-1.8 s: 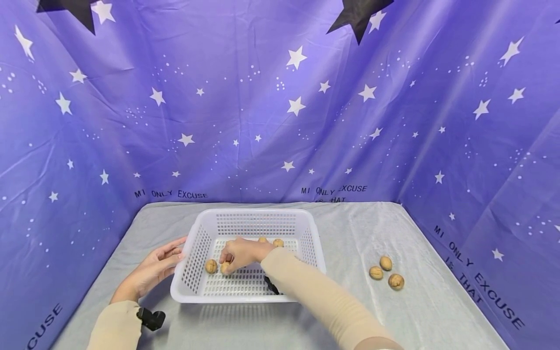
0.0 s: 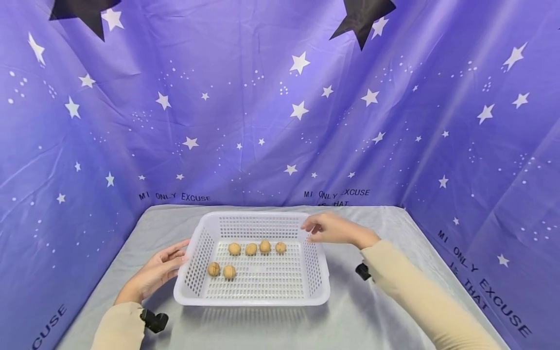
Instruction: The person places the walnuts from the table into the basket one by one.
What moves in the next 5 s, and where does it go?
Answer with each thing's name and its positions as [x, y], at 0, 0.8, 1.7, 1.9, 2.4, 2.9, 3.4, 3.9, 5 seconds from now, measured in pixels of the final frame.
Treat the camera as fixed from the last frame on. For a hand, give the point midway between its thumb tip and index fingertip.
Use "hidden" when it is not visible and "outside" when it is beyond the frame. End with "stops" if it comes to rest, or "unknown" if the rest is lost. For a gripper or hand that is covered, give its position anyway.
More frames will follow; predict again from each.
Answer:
light brown walnut: [389, 267] [389, 267] [388, 267] [387, 264] [373, 246] [345, 230] [301, 227] [266, 239] [245, 270]
right hand: [309, 237] [364, 253] [391, 268] [390, 266] [375, 249] [346, 232] [303, 229] [266, 243] [245, 276]

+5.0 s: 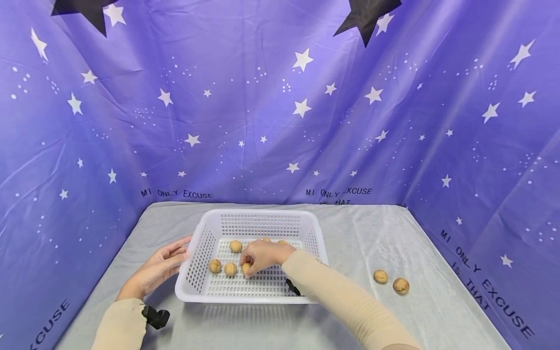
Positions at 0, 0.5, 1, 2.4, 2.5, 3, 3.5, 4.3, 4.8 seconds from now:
light brown walnut: [381, 276] [381, 276] [381, 276] [381, 276] [381, 276] [381, 275] [374, 263] [322, 234] [281, 245]
right hand: [246, 274] [249, 264] [276, 247] [381, 273] [382, 277] [385, 278] [376, 266] [322, 238] [282, 249]

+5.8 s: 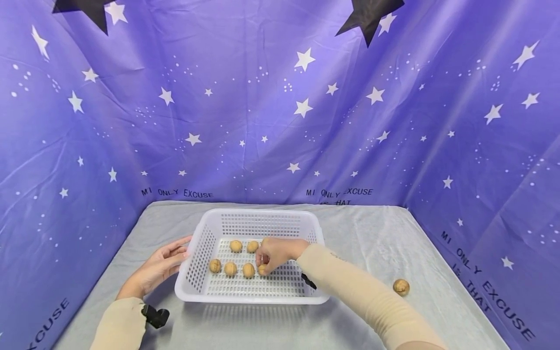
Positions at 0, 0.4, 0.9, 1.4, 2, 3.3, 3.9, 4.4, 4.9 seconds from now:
darker brown walnut: [401, 287] [401, 287] [401, 287] [401, 287] [401, 287] [379, 257] [318, 234] [283, 244] [277, 259]
right hand: [266, 273] [264, 264] [277, 247] [319, 238] [379, 254] [380, 260] [321, 237] [285, 248] [279, 264]

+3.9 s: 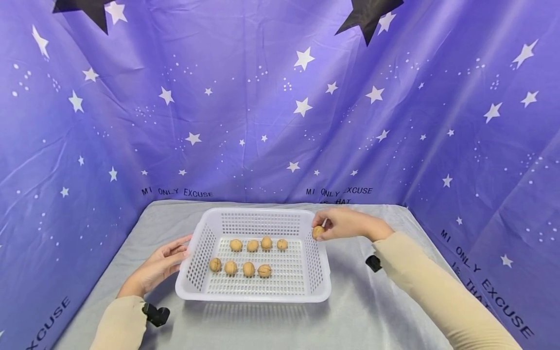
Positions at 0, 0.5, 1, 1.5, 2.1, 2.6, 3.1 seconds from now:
darker brown walnut: [318, 232] [283, 243] [276, 258] [281, 267] stops
right hand: [320, 236] [285, 247] [278, 263] [282, 269] [283, 250] [306, 236] [336, 237]

